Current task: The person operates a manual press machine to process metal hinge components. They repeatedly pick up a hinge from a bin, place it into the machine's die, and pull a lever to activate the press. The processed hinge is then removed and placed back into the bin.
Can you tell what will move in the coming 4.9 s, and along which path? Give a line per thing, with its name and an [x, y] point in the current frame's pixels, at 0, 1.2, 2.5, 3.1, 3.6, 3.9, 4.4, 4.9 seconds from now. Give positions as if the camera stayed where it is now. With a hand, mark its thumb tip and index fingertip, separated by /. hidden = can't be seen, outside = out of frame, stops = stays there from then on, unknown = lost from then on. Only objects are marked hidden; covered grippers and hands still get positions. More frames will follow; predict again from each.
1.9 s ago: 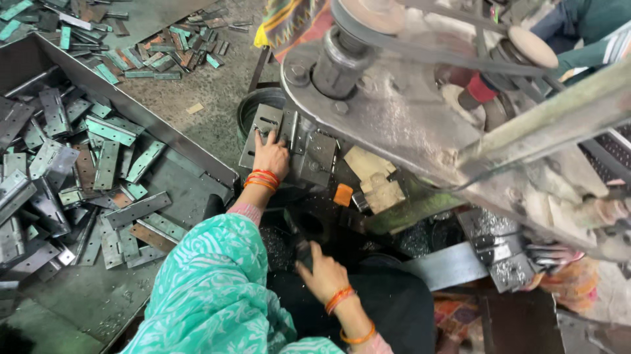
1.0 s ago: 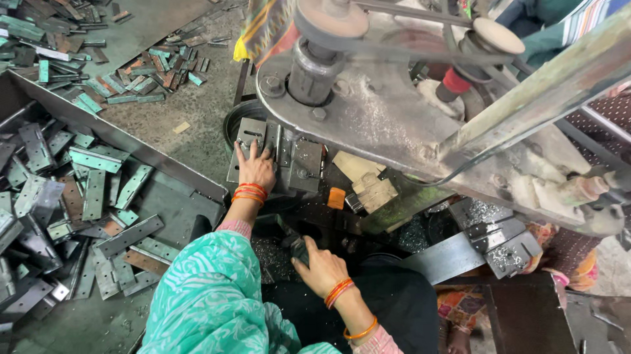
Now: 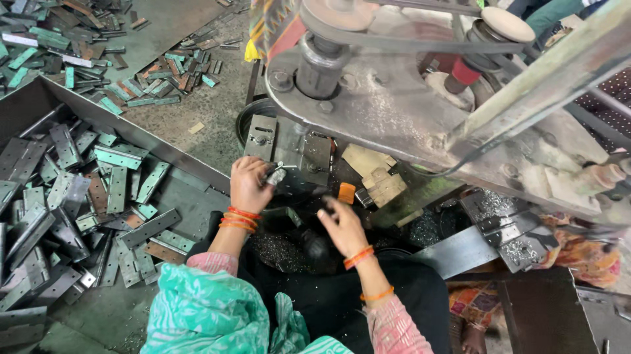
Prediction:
black press lever handle: [314, 244] [302, 233] [305, 226] [302, 233] [302, 236] [303, 254] [304, 246] [308, 240]
dark steel hinge: [280, 168] [293, 161] [292, 147] [289, 138] [293, 132] [294, 129] [292, 128] hidden
left hand: [272, 180]/[272, 167] [283, 184]/[285, 173] [288, 170]/[286, 165] [287, 161]/[286, 160] [291, 166]/[287, 160] [291, 159]/[287, 153] [292, 157]/[288, 151] [275, 160]/[268, 146]
right hand: [320, 215]/[327, 198] [304, 257]/[304, 227] [309, 244]/[308, 224] [304, 245]/[305, 226] [305, 247]/[305, 227] [301, 263]/[301, 243] [305, 257]/[305, 234] [310, 248]/[309, 226]

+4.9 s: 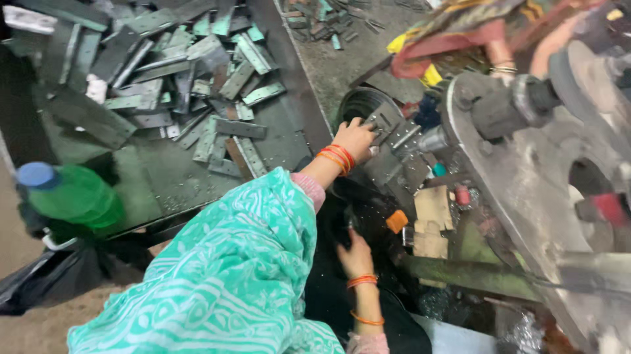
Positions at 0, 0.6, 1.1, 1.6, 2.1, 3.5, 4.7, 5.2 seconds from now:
black press lever handle: [346, 236] [356, 235] [351, 234] [341, 229] [342, 226] [333, 242] [327, 246] [342, 228]
rusty and green steel hinge: [246, 157] [246, 157] [256, 164] [378, 135] [396, 168] [404, 149] [404, 143] [408, 136]
left hand: [370, 153]/[372, 137] [251, 158]/[270, 144] [252, 160]/[272, 150] [339, 139]/[355, 117] [352, 193]/[357, 169] [365, 167]/[363, 165] [373, 165]/[371, 162] [377, 159]/[373, 155]
right hand: [339, 244]/[350, 225] [347, 235]/[354, 223] [344, 238]/[350, 226] [335, 240]/[341, 225] [335, 239]/[344, 223] [326, 249]/[336, 234] [318, 251]/[331, 236] [339, 236]/[348, 223]

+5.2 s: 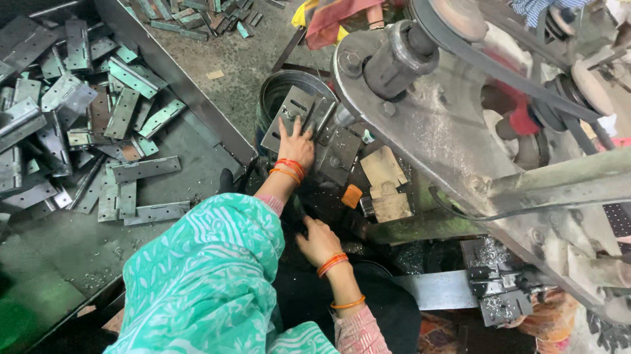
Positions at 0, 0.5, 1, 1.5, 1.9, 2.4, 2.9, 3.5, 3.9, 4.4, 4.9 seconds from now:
black press lever handle: [302, 226] [300, 229] [292, 250] [300, 230] [302, 228] [318, 248] [318, 248] [296, 246] [296, 247] [304, 227] [300, 239]
rusty and green steel hinge: [322, 118] [324, 118] [327, 119] [306, 151] [317, 157] [340, 170] [315, 155] [319, 142] [317, 137] [320, 125] [321, 123]
left hand: [312, 145]/[308, 142] [310, 145]/[308, 143] [311, 145]/[309, 142] [294, 183]/[292, 180] [304, 176]/[303, 167] [309, 154]/[315, 146] [302, 182]/[303, 164] [301, 168]/[302, 160] [308, 155]/[307, 153] [311, 149]/[310, 147] [310, 160]/[307, 154]
right hand: [300, 237]/[306, 219] [296, 244]/[300, 226] [284, 262]/[290, 242] [296, 240]/[299, 222] [294, 236]/[304, 217] [347, 188]/[356, 179] [313, 189]/[313, 179] [288, 259]/[295, 237] [288, 256]/[294, 236] [300, 238]/[306, 221] [296, 248]/[300, 228]

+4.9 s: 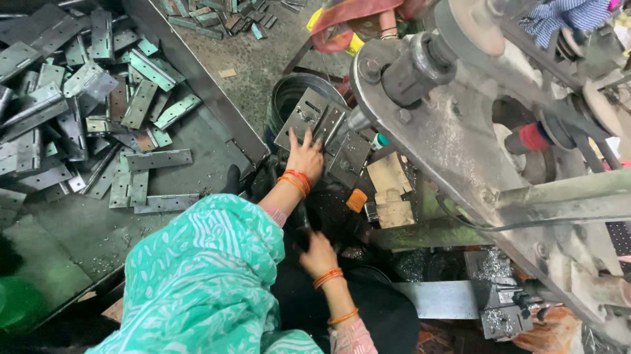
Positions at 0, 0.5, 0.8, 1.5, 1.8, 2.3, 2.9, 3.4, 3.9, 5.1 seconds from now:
black press lever handle: [305, 239] [301, 241] [304, 239] [306, 237] [299, 251] [320, 226] [319, 225] [315, 225] [316, 228] [307, 227]
rusty and green steel hinge: [332, 126] [335, 117] [340, 115] [334, 119] [337, 117] hidden hidden hidden hidden hidden
grey folded steel hinge: [160, 159] [160, 159] [160, 159] [160, 159] [160, 159] [160, 159] [160, 159] [180, 182] [186, 165] [339, 129]
left hand: [319, 161]/[316, 155] [322, 148]/[320, 142] [328, 146]/[326, 140] [326, 149]/[322, 141] [327, 146]/[324, 139] [298, 142]/[299, 126] [182, 160]/[183, 153] [194, 171]/[195, 168] [187, 162]/[192, 143] [306, 172]/[308, 160]
right hand: [300, 247]/[305, 228] [292, 255]/[301, 234] [295, 249]/[304, 228] [298, 247]/[306, 227] [288, 256]/[296, 237] [313, 231]/[319, 214] [311, 229]/[317, 214] [309, 230]/[316, 214] [307, 233]/[312, 218] [302, 240]/[308, 222]

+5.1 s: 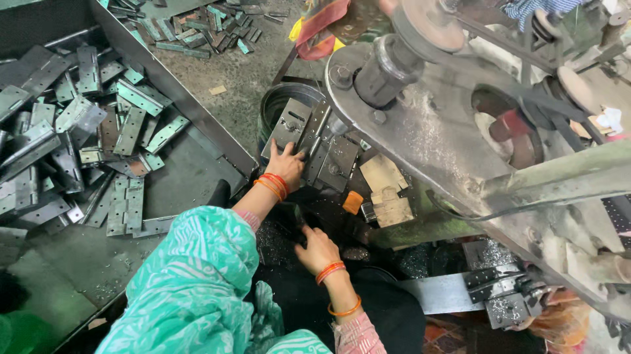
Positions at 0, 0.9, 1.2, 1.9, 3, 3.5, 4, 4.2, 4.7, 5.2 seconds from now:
black press lever handle: [302, 234] [296, 252] [300, 236] [303, 233] [304, 233] [309, 231] [321, 245] [321, 245] [304, 238] [302, 232]
grey folded steel hinge: [317, 136] [309, 126] [308, 121] [304, 130] [308, 176] [317, 201] [323, 176] [301, 170] [302, 151] [298, 143]
left hand: [298, 179]/[299, 167] [304, 159]/[303, 156] [305, 159]/[303, 158] [308, 160]/[306, 155] [297, 188]/[293, 184] [301, 184]/[305, 172] [301, 157]/[302, 141] [298, 172]/[304, 152] [298, 175]/[298, 165] [299, 163]/[299, 160]
right hand: [298, 247]/[304, 228] [284, 261]/[291, 241] [295, 247]/[300, 227] [297, 242]/[303, 223] [299, 244]/[302, 224] [303, 233]/[315, 210] [342, 188]/[349, 178] [315, 194]/[316, 174] [298, 250]/[305, 226] [299, 246]/[304, 224]

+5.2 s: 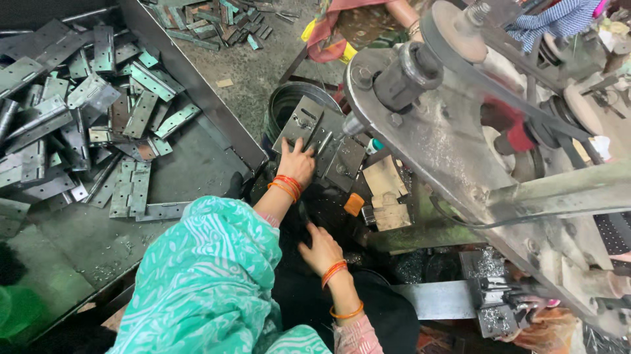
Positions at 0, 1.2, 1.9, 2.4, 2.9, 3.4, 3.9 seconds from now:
black press lever handle: [307, 234] [305, 233] [309, 235] [299, 253] [317, 224] [314, 225] [313, 227]
grey folded steel hinge: [323, 146] [325, 134] [331, 132] [333, 126] hidden hidden hidden
grey folded steel hinge: [163, 211] [163, 211] [163, 211] [163, 211] [177, 202] [177, 184] [198, 168]
left hand: [309, 165]/[308, 162] [314, 161]/[314, 157] [320, 160]/[318, 156] [321, 154]/[321, 148] [186, 193]/[193, 184] [186, 187]/[186, 177] [195, 163]/[182, 142]
right hand: [303, 247]/[309, 225] [301, 243]/[307, 223] [306, 243]/[310, 225] [288, 262]/[297, 244] [310, 227]/[315, 213] [308, 227]/[312, 213] [308, 232]/[311, 218]

